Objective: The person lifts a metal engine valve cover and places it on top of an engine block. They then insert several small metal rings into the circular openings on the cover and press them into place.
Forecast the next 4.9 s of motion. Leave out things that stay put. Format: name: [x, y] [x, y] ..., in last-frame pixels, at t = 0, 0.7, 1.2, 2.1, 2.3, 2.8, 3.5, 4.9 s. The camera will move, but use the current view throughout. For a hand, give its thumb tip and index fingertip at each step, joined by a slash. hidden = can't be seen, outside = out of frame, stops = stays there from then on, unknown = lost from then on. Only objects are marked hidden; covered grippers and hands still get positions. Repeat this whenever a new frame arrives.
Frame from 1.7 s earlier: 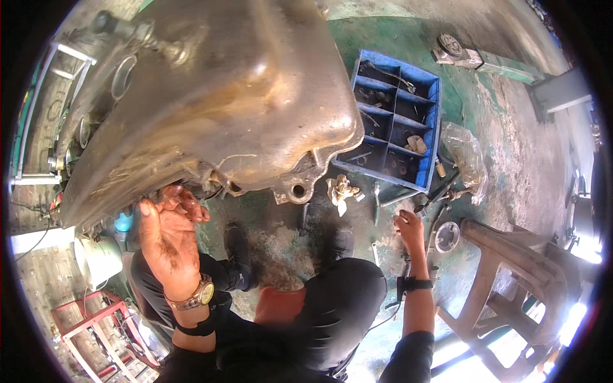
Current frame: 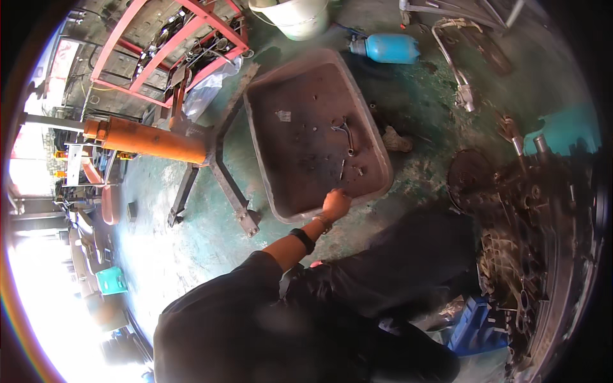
left hand: [347, 199]/[344, 197] [355, 195]/[354, 192] [343, 199]/[343, 199] [404, 145]/[403, 141] [513, 259]/[515, 247] [477, 353]/[483, 343] [492, 334]/[517, 324] [484, 334]/[490, 323]
right hand: [388, 327]/[389, 328] [381, 343]/[382, 343] [385, 337]/[384, 337] [437, 377]/[436, 375] outside unknown

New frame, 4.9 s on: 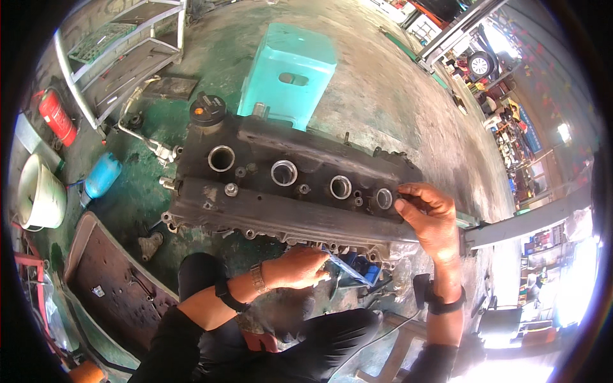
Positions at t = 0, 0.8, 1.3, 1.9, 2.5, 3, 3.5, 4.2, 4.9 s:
left hand: [328, 275]/[324, 264] [327, 274]/[322, 265] [328, 274]/[327, 259] [328, 275]/[322, 266] [330, 270]/[338, 249] [329, 273]/[326, 261] stops
right hand: [396, 207]/[398, 192] [366, 208]/[365, 196] [367, 208]/[370, 200] [361, 207]/[374, 204] [368, 207]/[372, 202] [371, 206]/[372, 196] [371, 203]/[377, 203] [367, 200]/[381, 208] [369, 203]/[372, 191]

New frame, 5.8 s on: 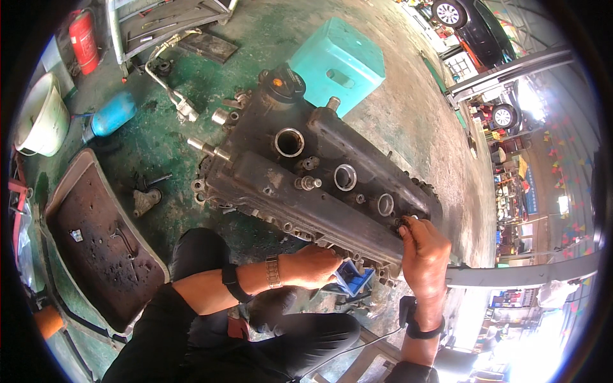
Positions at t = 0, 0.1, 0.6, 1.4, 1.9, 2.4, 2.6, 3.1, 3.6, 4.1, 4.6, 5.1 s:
left hand: [335, 279]/[331, 267] [335, 280]/[330, 267] [334, 279]/[328, 269] [353, 297]/[355, 286] [376, 232]/[385, 225] [361, 186]/[347, 178] [364, 184]/[349, 179] [366, 184]/[355, 176] [355, 185]/[348, 173] [352, 183]/[346, 173] [358, 184]/[350, 170] [359, 181]/[351, 167]
right hand: [407, 228]/[407, 220] [406, 228]/[407, 221] [405, 227]/[409, 223] [403, 221]/[409, 228] [399, 220]/[404, 217] [397, 209]/[407, 213] [397, 209]/[407, 203] [403, 216]/[409, 214] [394, 214]/[402, 217] [393, 211]/[402, 218] [393, 204]/[401, 214] [391, 200]/[399, 211]

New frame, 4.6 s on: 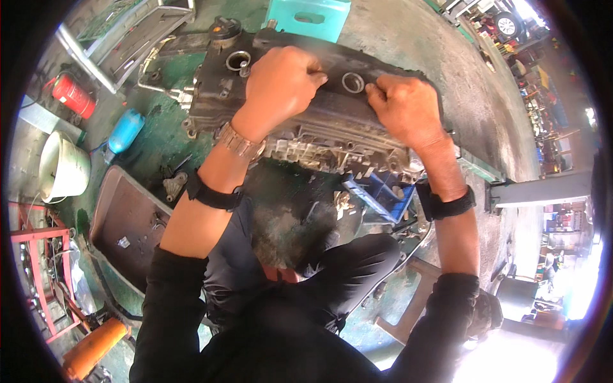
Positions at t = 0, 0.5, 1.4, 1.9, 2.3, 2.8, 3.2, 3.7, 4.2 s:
left hand: [323, 78]/[313, 71] [324, 75]/[314, 68] [323, 76]/[315, 72] [313, 62]/[315, 59] [307, 56]/[316, 47] [374, 128]/[377, 112] [378, 145]/[379, 125] [378, 162]/[387, 133] [392, 160]/[388, 140]
right hand: [369, 87]/[385, 96] [366, 84]/[384, 96] [365, 85]/[387, 95] [377, 98]/[386, 93] [372, 97]/[388, 102] [384, 102]/[397, 109] [384, 110]/[399, 115] [386, 116]/[402, 120] [387, 119]/[405, 115]

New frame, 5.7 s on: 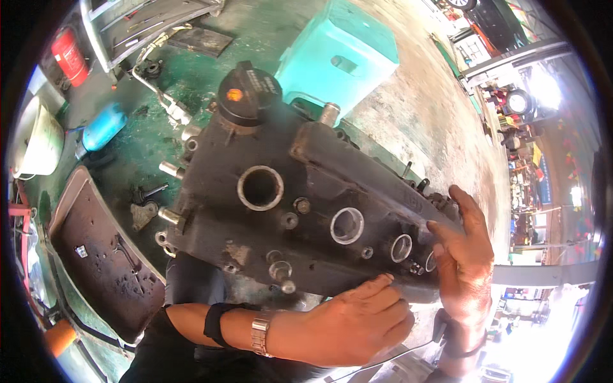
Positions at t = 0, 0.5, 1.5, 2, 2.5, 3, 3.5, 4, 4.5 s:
small dark bolt: hidden hidden hidden hidden hidden [459, 274] [448, 270] [439, 270] [438, 272]
left hand: [392, 338]/[401, 321] [389, 327]/[401, 315] [384, 321]/[399, 311] [388, 323]/[400, 312] [386, 323]/[399, 311] [389, 317]/[401, 309] stops
right hand: [436, 250]/[431, 227] [446, 279]/[453, 261] [418, 268]/[425, 270] [415, 267]/[424, 264] [421, 264]/[428, 260] [461, 261]/[466, 262] [445, 275]/[452, 268] [435, 276]/[448, 275] [435, 278]/[446, 275]

